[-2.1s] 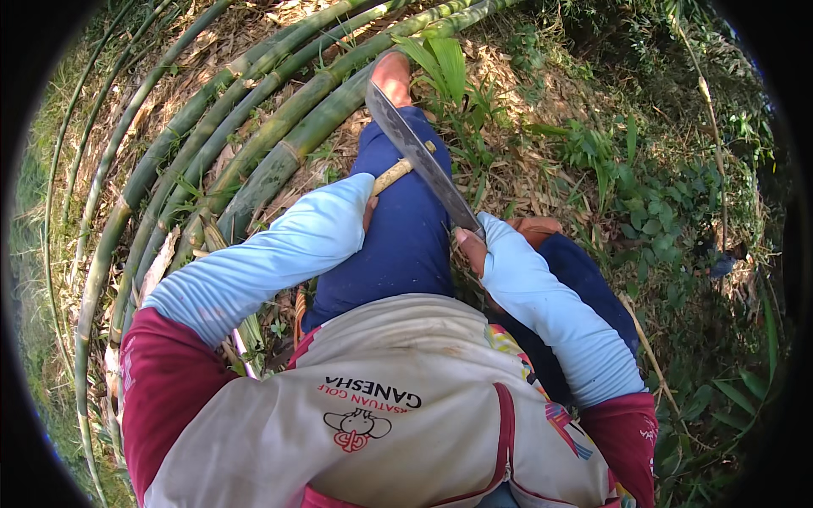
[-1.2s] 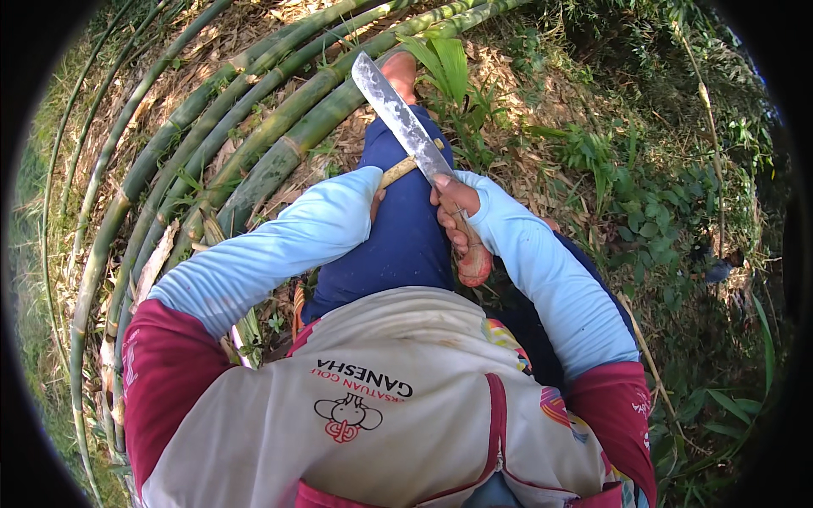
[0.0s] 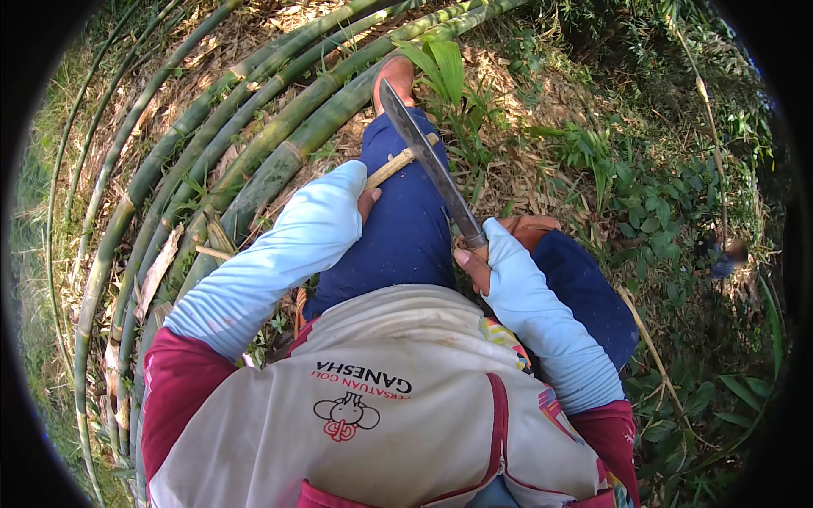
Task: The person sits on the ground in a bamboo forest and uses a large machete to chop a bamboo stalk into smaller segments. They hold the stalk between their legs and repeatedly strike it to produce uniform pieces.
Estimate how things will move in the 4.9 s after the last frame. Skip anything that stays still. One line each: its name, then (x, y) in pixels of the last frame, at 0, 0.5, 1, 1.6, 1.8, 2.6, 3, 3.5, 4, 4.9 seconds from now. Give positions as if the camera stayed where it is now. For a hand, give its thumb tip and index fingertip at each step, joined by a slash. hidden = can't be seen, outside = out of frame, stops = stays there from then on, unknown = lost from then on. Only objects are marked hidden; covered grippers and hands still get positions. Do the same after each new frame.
large steel machete: (441, 178) (436, 176) (433, 167) (414, 139) (402, 130) (429, 157) (435, 156) (432, 154) (422, 137) (432, 116)
thin dry tan bamboo stick: (384, 173) (377, 169) (383, 169) (384, 168) (381, 167) (382, 171) (385, 168) (391, 168) (387, 161) (389, 157)
left hand: (374, 195)/(353, 192) (363, 181)/(353, 199) (372, 191)/(359, 194) (374, 191)/(364, 189) (371, 188)/(363, 184) (374, 188)/(359, 193) (375, 184)/(358, 186) (380, 184)/(365, 179) (376, 183)/(366, 176) (376, 168)/(365, 166)
right hand: (459, 255)/(475, 250) (457, 241)/(466, 241) (458, 221)/(472, 216) (433, 179)/(443, 183) (419, 162)/(429, 175) (449, 209)/(460, 220) (456, 216)/(464, 220) (449, 213)/(469, 198) (435, 191)/(450, 182) (442, 168)/(449, 169)

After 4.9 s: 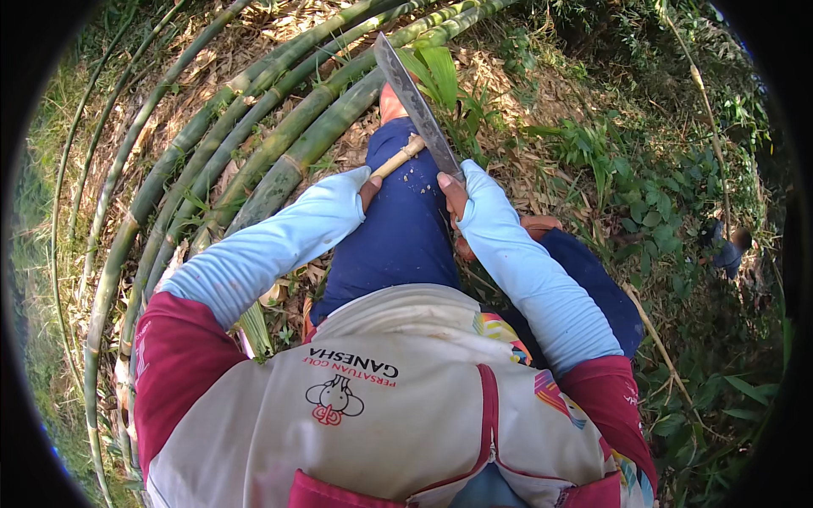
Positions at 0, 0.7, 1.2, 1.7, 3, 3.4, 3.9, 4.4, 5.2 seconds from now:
large steel machete: (427, 124) (424, 162) (423, 159) (403, 138) (413, 152) (409, 147) (398, 134) (439, 137) (428, 176)
left hand: (374, 180)/(363, 177) (379, 186)/(362, 193) (381, 193)/(369, 190) (382, 194)/(371, 186) (377, 194)/(366, 194) (376, 197)/(366, 192) (386, 192)/(378, 188) (380, 187)/(364, 192) (380, 190)/(366, 191)
right hand: (439, 176)/(446, 176) (443, 216)/(454, 216) (440, 211)/(447, 205) (423, 183)/(435, 185) (438, 200)/(444, 196) (429, 191)/(439, 188) (412, 168)/(424, 177) (456, 197)/(469, 193) (453, 230)/(467, 232)

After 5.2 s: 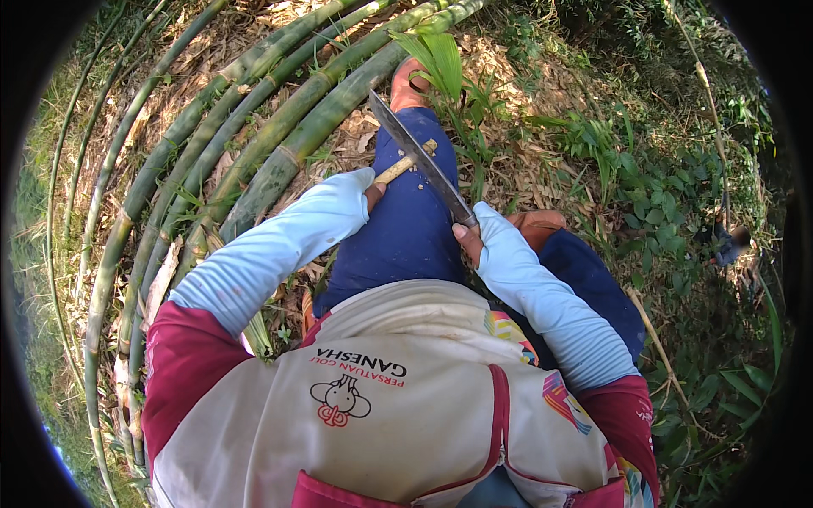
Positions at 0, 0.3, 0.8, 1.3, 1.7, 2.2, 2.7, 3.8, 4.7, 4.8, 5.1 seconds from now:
large steel machete: (433, 174) (432, 172) (433, 169) (426, 158) (414, 148) (394, 122) (552, 75) (752, 263) (732, 259) (731, 263) (744, 324)
thin dry tan bamboo stick: (391, 173) (392, 173) (394, 173) (391, 174) (391, 175) (393, 170) (454, 166) (626, 165) (630, 159) (635, 162) (688, 222)
left hand: (382, 188)/(367, 187) (382, 186)/(370, 187) (385, 187)/(374, 187) (387, 193)/(375, 179) (389, 196)/(374, 177) (387, 189)/(379, 181) (426, 194)/(405, 184) (415, 146)/(396, 121) (337, 246)/(317, 208) (326, 241)/(305, 205) outside/(642, 467)
right hand: (458, 232)/(473, 233) (459, 228)/(473, 230) (457, 223)/(472, 224) (447, 211)/(460, 207) (440, 198)/(455, 195) (427, 182)/(441, 155) (508, 151)/(530, 134) (712, 236)/(718, 235) (728, 245)/(724, 237) (727, 245)/(726, 238) (734, 293)/(742, 294)

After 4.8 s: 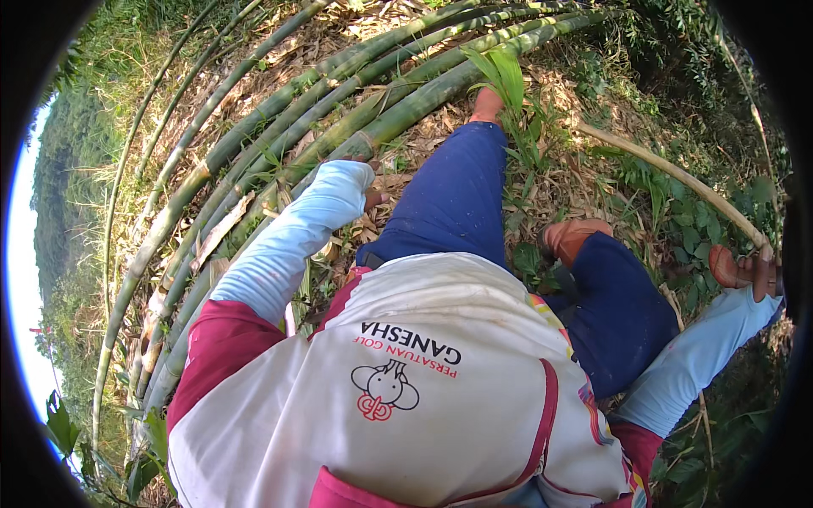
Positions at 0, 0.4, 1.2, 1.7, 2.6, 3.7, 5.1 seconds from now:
large steel machete: (770, 276) (781, 331) (782, 319) hidden hidden (573, 167) (457, 232)
thin dry tan bamboo stick: (676, 171) (717, 202) (693, 205) (664, 221) (685, 176) (646, 127) (570, 160)
left hand: (385, 197)/(373, 168) (654, 365)/(624, 168) unknown
right hand: (765, 256)/(764, 249) (770, 290)/(779, 297) (750, 272)/(761, 281) (733, 282)/(751, 294) (733, 186)/(755, 171) (670, 257)/(684, 234) (632, 241)/(636, 215)

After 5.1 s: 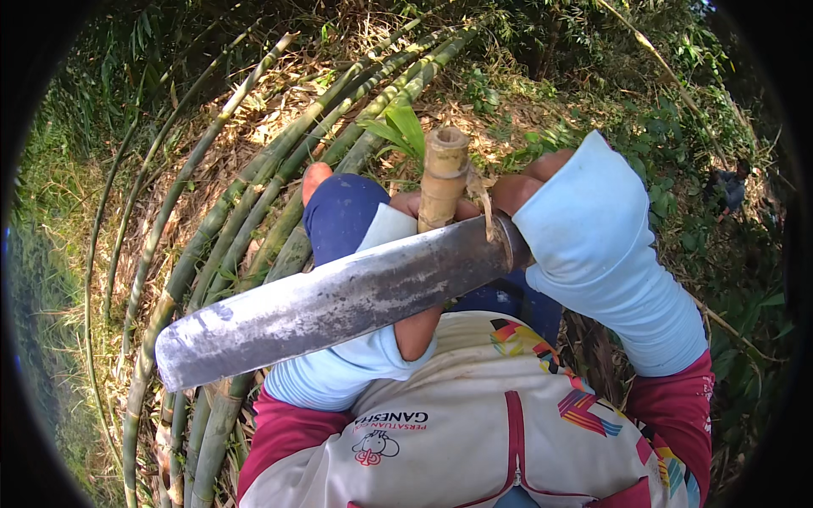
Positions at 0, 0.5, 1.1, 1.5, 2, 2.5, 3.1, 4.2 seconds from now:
large steel machete: (387, 282) (395, 287) (399, 301) (404, 296) (403, 296) (394, 275) (379, 208) (388, 247)
thin dry tan bamboo stick: (440, 201) (450, 199) (466, 209) (473, 204) (471, 204) (453, 193) (441, 156) (439, 182)
left hand: (337, 190)/(461, 202) (508, 301)/(501, 233) (539, 318)/(523, 225) (544, 306)/(537, 207) (548, 305)/(538, 206) (523, 262)/(488, 239) (500, 214)/(467, 186) (443, 204)/(440, 203)
right hand: (516, 228)/(510, 209) (517, 227)/(524, 215) (514, 225)/(524, 211) (523, 230)/(532, 220) (524, 232)/(532, 222) (513, 210)/(517, 199) (492, 211)/(504, 194) (513, 223)/(517, 209)

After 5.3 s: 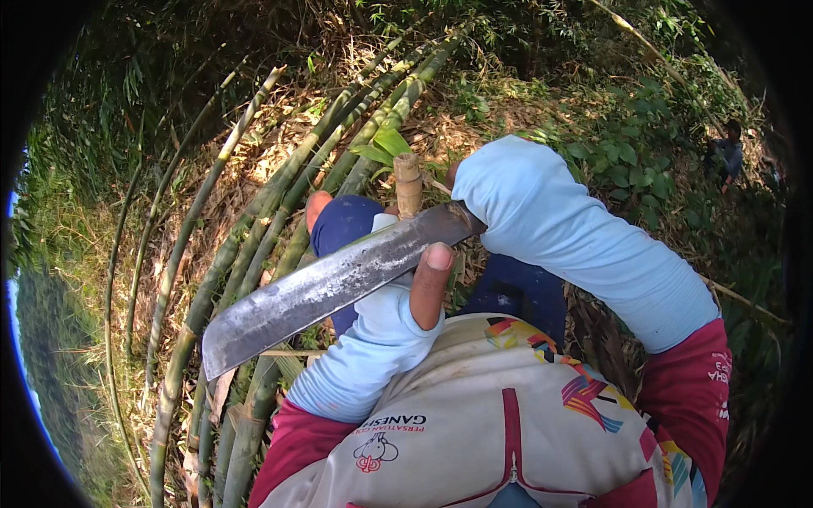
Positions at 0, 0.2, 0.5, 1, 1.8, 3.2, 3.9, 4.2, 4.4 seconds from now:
large steel machete: (373, 263) (364, 249) (369, 247) (375, 240) (371, 270) (375, 270) (367, 281) (372, 258) (375, 254)
thin dry tan bamboo stick: (409, 198) (399, 190) (404, 189) (415, 192) (420, 201) (427, 204) (425, 212) (415, 197) (414, 199)
left hand: (447, 254)/(410, 213) (444, 226)/(401, 210) (449, 229)/(410, 210) (412, 207)/(430, 211) (446, 255)/(426, 226) (426, 229)/(442, 235) (446, 282)/(431, 240) (454, 242)/(436, 232) (461, 243)/(436, 231)
right hand: (483, 216)/(474, 204) (469, 210)/(457, 195) (460, 204)/(455, 190) (479, 233)/(483, 219) (478, 232)/(484, 223) (485, 241)/(489, 232) (482, 249)/(489, 238) (468, 220)/(475, 211) (479, 212)/(474, 204)

